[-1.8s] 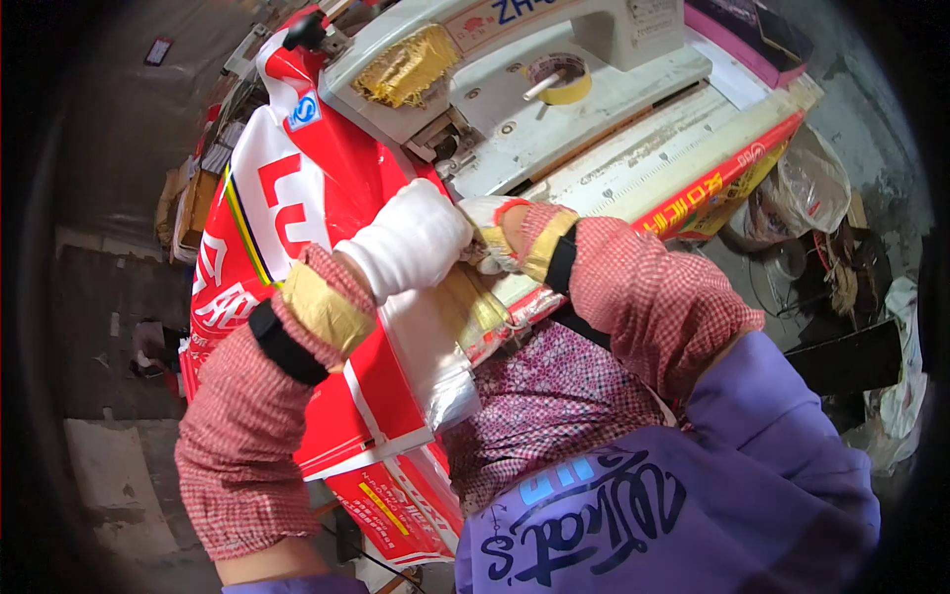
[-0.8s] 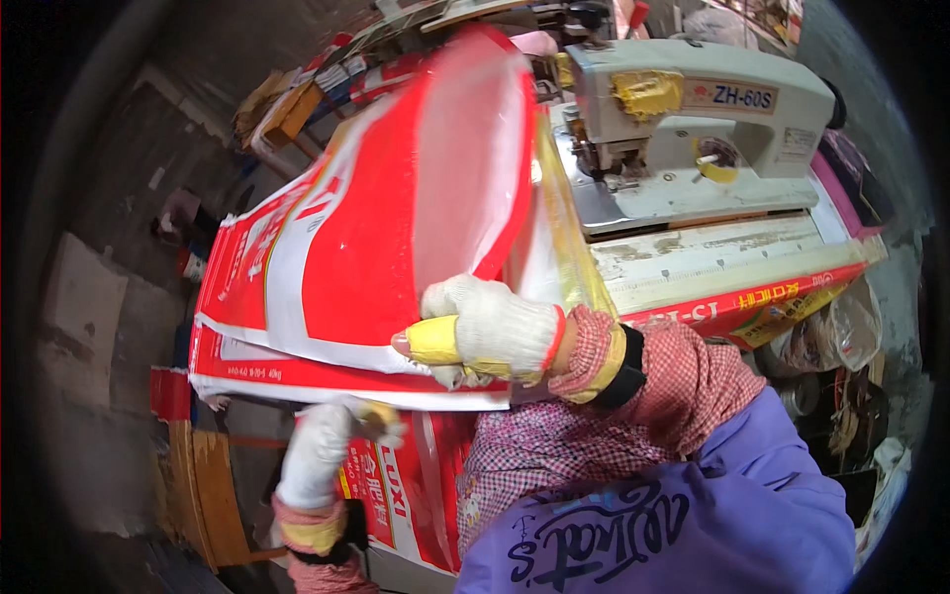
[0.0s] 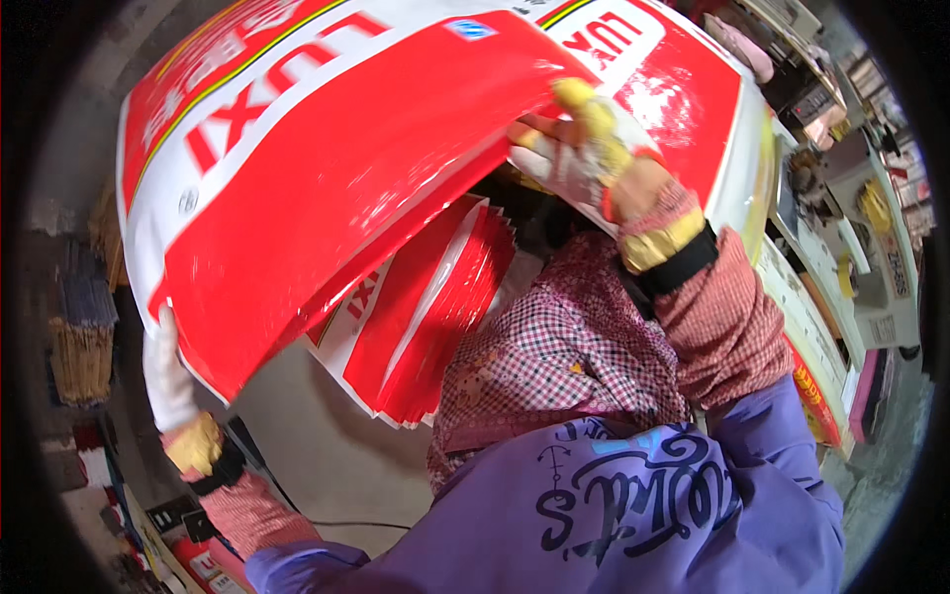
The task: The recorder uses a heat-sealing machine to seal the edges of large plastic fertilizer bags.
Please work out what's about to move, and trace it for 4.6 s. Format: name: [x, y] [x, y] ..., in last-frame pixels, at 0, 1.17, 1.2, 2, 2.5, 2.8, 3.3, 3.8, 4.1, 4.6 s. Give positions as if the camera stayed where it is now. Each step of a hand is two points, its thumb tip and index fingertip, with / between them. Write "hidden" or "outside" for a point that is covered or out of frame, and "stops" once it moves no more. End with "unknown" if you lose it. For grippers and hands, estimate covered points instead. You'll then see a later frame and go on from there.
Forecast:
red and white LUXI fertilizer bag: [304, 126] [301, 256] [299, 256] [304, 266] [310, 260] [306, 270] [303, 264] [388, 376] stops
red and white LUXI fertilizer bag: [653, 82] [653, 82] [653, 82] [653, 82] [653, 82] [653, 82] [653, 82] outside outside outside
left hand: [169, 311]/[186, 285] [312, 402]/[310, 397] [312, 400]/[311, 395] [312, 410]/[312, 413] [306, 406]/[306, 408] [314, 392]/[315, 395] [285, 320]/[263, 304] [694, 242]/[699, 220] [733, 219]/[730, 212] [758, 128]/[732, 123]
right hand: [561, 82]/[531, 90] [442, 222]/[444, 228] [440, 219]/[443, 225] [429, 220]/[437, 227] [424, 227]/[433, 229] [384, 225]/[390, 225] [586, 400]/[564, 376] [773, 337]/[752, 326] [786, 205]/[765, 218] [720, 71]/[697, 103]

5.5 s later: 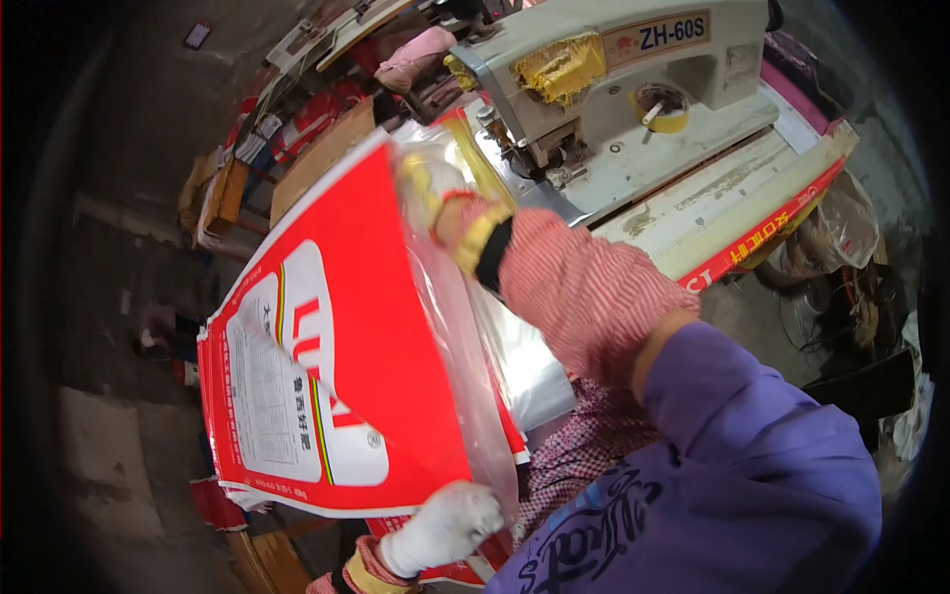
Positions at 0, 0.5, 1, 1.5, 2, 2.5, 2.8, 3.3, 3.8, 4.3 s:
red and white LUXI fertilizer bag: [341, 364] [369, 401] [369, 389] [365, 368] [353, 342] [352, 328] [426, 424] [481, 406] [477, 391] [430, 331]
left hand: [493, 524]/[487, 526] [386, 179]/[388, 157] [356, 165]/[354, 160] [301, 42]/[281, 50] [328, 61]/[319, 65] [344, 28]/[324, 40] [451, 131]/[438, 136] [492, 172]/[487, 163] [506, 169]/[495, 175] [442, 114]/[425, 121]
right hand: [395, 202]/[397, 206] [358, 283]/[364, 261] [380, 325]/[363, 311] [477, 418]/[452, 379] [532, 317]/[538, 268] [463, 309]/[465, 296] [543, 335]/[521, 325] [647, 344]/[648, 340] [651, 362]/[647, 350] [540, 228]/[542, 221]

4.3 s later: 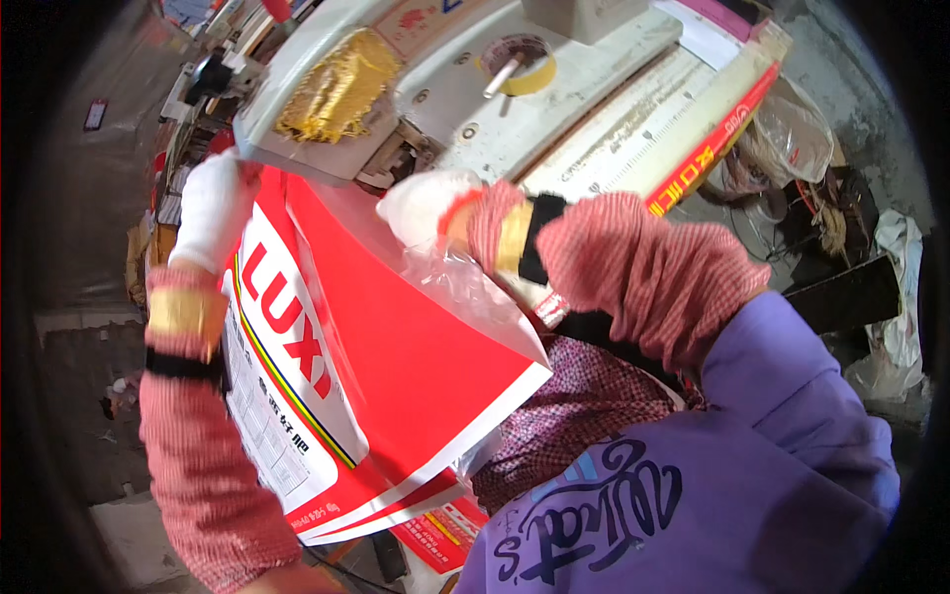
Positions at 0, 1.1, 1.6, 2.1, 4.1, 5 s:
red and white LUXI fertilizer bag: [356, 356] [346, 348] [346, 324] [362, 318] [318, 358] [326, 340]
left hand: [262, 158]/[250, 172] [582, 481]/[542, 468] [533, 373]/[511, 373] [551, 439]/[465, 427] [463, 470]/[452, 455] [567, 465]/[556, 461]
right hand: [412, 239]/[415, 227] [443, 289]/[425, 283] [424, 265]/[414, 256] [428, 264]/[429, 250] [498, 320]/[469, 343] [435, 290]/[415, 300]

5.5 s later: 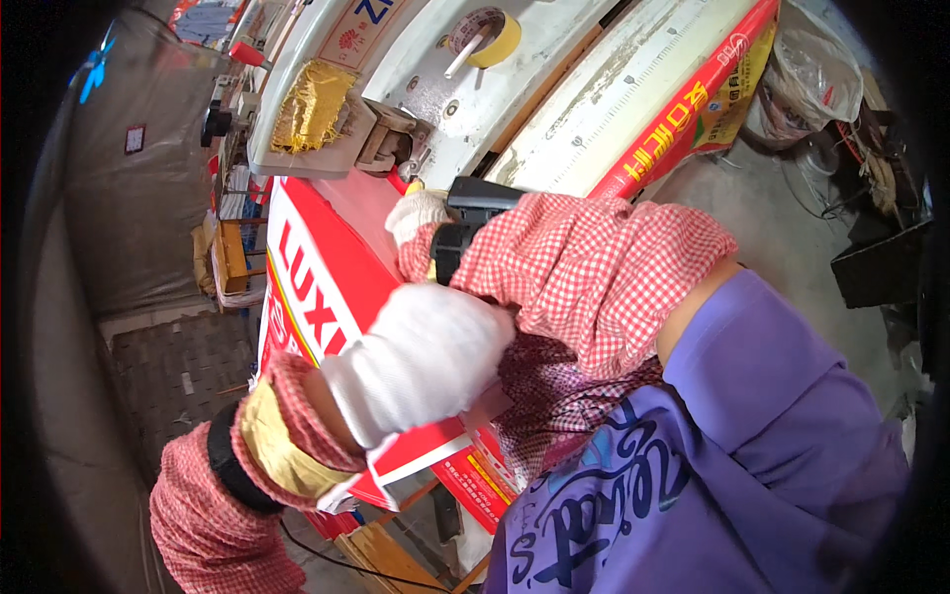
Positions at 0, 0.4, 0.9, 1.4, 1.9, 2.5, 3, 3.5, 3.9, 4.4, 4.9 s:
red and white LUXI fertilizer bag: [327, 290] [333, 319] [316, 301] [258, 248] [281, 336] [344, 423] [434, 492] [481, 481] [506, 459] [438, 491] [438, 491]
left hand: [495, 361]/[491, 343] [357, 247]/[357, 210] [501, 373]/[495, 366] [364, 189]/[361, 197] [259, 487]/[249, 477] [404, 509]/[417, 505] [557, 524]/[562, 516] [603, 507]/[605, 505] [587, 503]/[591, 502] [433, 451]/[413, 450] [435, 358]/[429, 369]
right hand: [442, 246]/[429, 255] [460, 247]/[450, 253] [400, 218]/[411, 214] [411, 239]/[406, 204] [370, 420]/[381, 411] [388, 254]/[394, 282] [414, 411]/[418, 401] [465, 396]/[472, 395] [458, 440]/[461, 432] [508, 437]/[497, 432] [457, 286]/[478, 307]

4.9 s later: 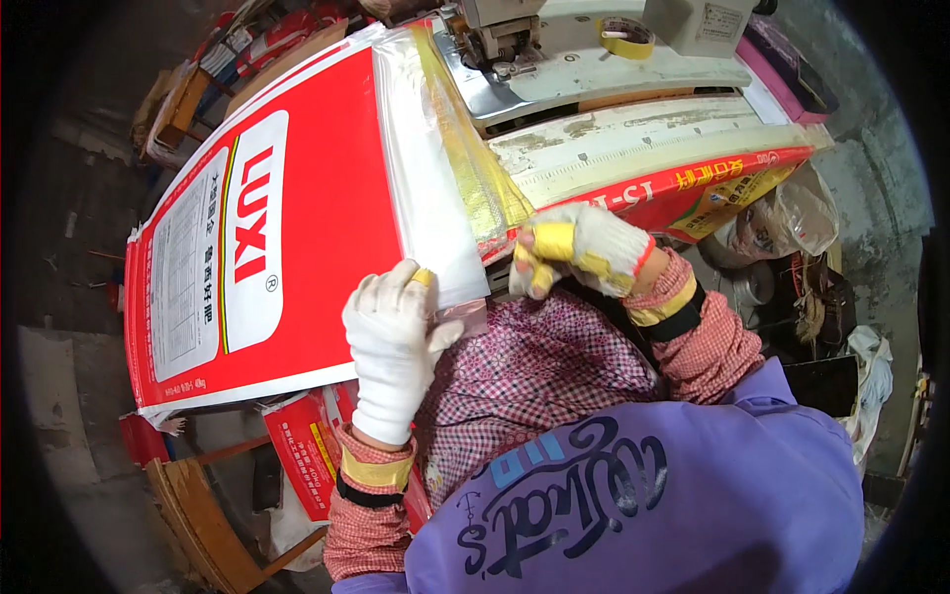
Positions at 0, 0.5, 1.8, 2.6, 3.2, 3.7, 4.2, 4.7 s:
red and white LUXI fertilizer bag: [252, 245] [257, 241] [265, 247] [263, 276] [286, 333] [290, 312] [299, 267] [303, 271]
left hand: [438, 295]/[424, 302] [434, 260]/[429, 250] [251, 241]/[264, 242] [406, 478]/[401, 474] [390, 125]/[390, 123] [358, 42]/[344, 48] outside outside
right hand: [521, 237]/[520, 270] [508, 207]/[493, 226] [402, 203]/[426, 189] [392, 70]/[381, 79] [295, 235]/[294, 206] [305, 310]/[299, 300] [453, 300]/[447, 272] [465, 226]/[466, 167]

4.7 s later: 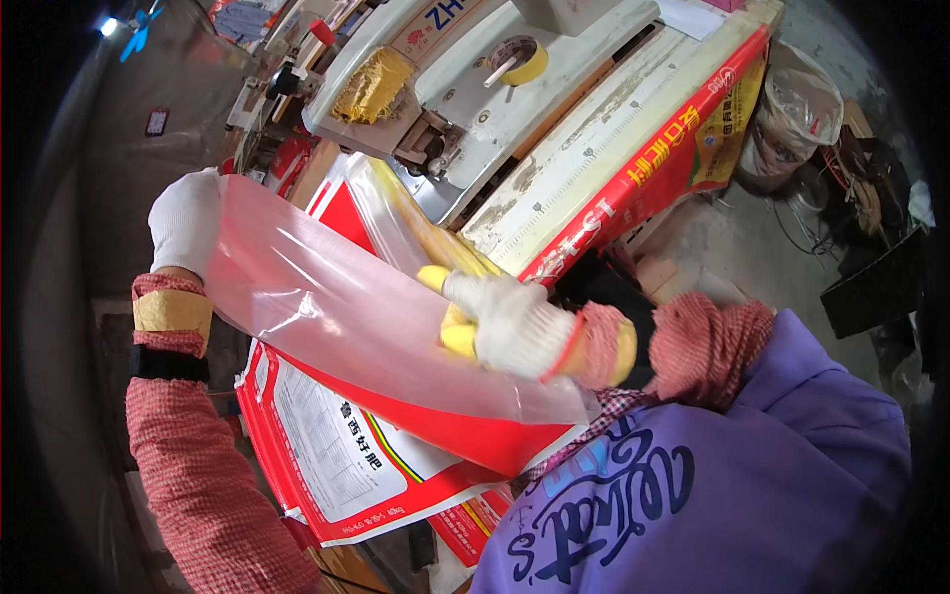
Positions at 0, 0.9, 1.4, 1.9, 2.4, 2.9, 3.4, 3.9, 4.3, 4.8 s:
red and white LUXI fertilizer bag: [378, 371] [470, 359] [456, 334] [411, 285] [366, 266] [351, 257] [359, 276] [361, 283] [359, 275] [347, 261]
left hand: [219, 177]/[214, 187] [398, 175]/[394, 176] [403, 191]/[399, 186] [328, 133]/[316, 139] [460, 228]/[468, 212] [371, 344]/[355, 342] [514, 393]/[494, 386] [511, 384]/[489, 379] [425, 412]/[405, 387] [504, 343]/[504, 337]
right hand: [448, 332]/[433, 283] [602, 309]/[585, 295] [600, 314]/[597, 301] [461, 212]/[473, 216] [447, 206]/[442, 198] [433, 215]/[433, 215] [454, 260]/[458, 259] [460, 266]/[468, 260] [436, 280]/[441, 271] [432, 279]/[436, 272]

